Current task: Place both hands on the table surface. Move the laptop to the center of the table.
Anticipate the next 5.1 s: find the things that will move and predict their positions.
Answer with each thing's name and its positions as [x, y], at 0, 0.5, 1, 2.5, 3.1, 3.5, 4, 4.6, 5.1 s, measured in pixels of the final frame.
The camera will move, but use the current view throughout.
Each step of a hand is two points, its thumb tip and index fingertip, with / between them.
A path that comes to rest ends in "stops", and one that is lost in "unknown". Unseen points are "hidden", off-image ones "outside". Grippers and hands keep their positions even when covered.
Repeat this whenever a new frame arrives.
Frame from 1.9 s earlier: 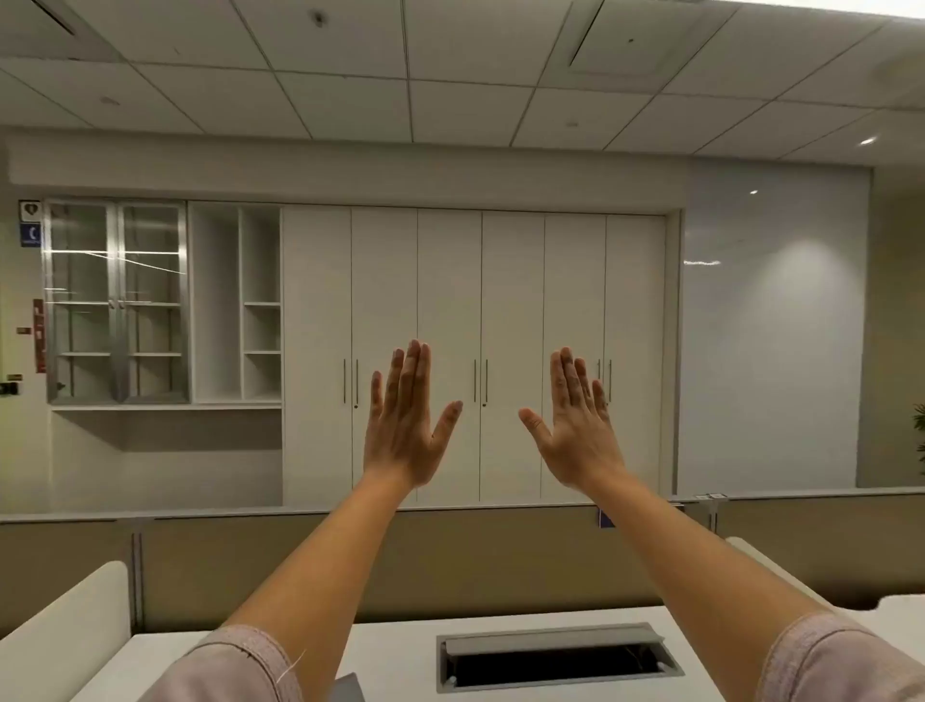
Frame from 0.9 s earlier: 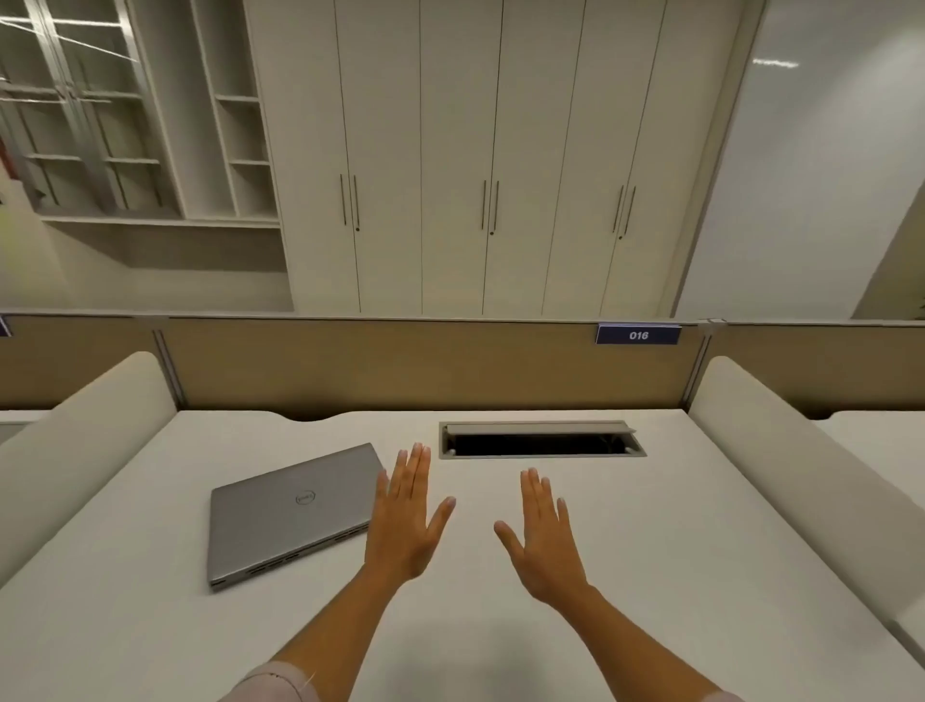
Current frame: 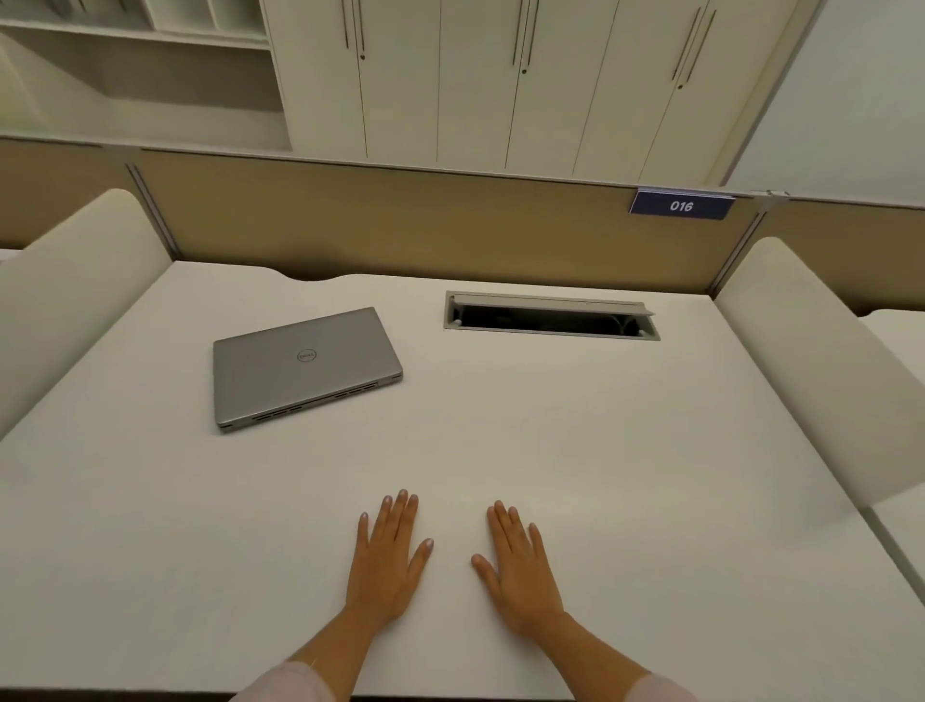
silver Dell laptop: [305, 365] [305, 365] [305, 365] [308, 364] [320, 370] [355, 393] [398, 420] [411, 435] [412, 436]
left hand: [423, 537]/[409, 505] [425, 540]/[411, 504] [425, 543]/[414, 501] [265, 381]/[214, 393] [261, 365]/[226, 407] [306, 391]/[266, 440] [361, 426]/[332, 479] [386, 452]/[328, 492] [388, 415]/[343, 387]
right hand: [478, 554]/[492, 504] [480, 556]/[496, 520] [478, 555]/[488, 508] [382, 404]/[407, 368] [396, 365]/[413, 357] [432, 380]/[447, 369] [484, 408]/[500, 399] [495, 425]/[517, 412] [452, 459]/[498, 434]

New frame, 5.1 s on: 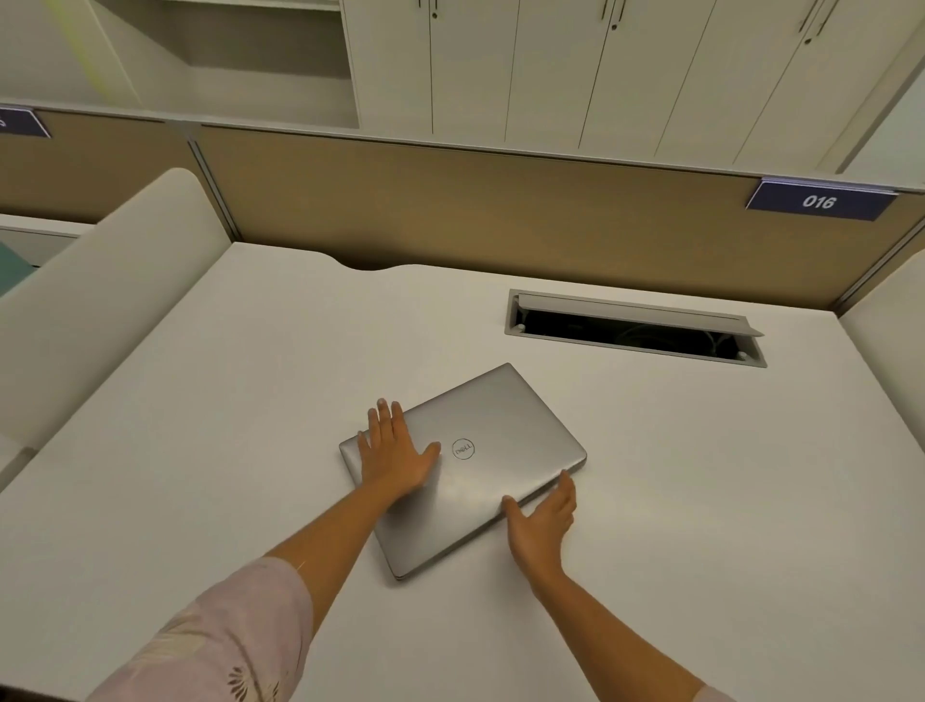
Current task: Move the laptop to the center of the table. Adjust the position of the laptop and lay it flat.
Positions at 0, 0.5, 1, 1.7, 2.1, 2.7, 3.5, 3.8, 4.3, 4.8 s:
silver Dell laptop: [462, 460] [461, 461] [468, 480] [512, 484] [528, 499] [535, 504] [539, 502] [540, 503] [537, 496] [536, 485]
left hand: [437, 440]/[390, 402] [439, 425]/[398, 417] [421, 433]/[404, 436] [491, 520]/[474, 529] [550, 542]/[555, 567] [589, 530]/[585, 565] [520, 526]/[513, 489] [520, 572]/[511, 482] [521, 574]/[504, 488] [521, 559]/[505, 478]
right hand: [506, 499]/[562, 474] [499, 512]/[537, 490] [528, 499]/[530, 509] [552, 418]/[551, 406] [523, 415]/[524, 415] [505, 429]/[509, 428] [540, 531]/[548, 478] [543, 587]/[549, 520] [544, 576]/[547, 514] [544, 560]/[546, 503]

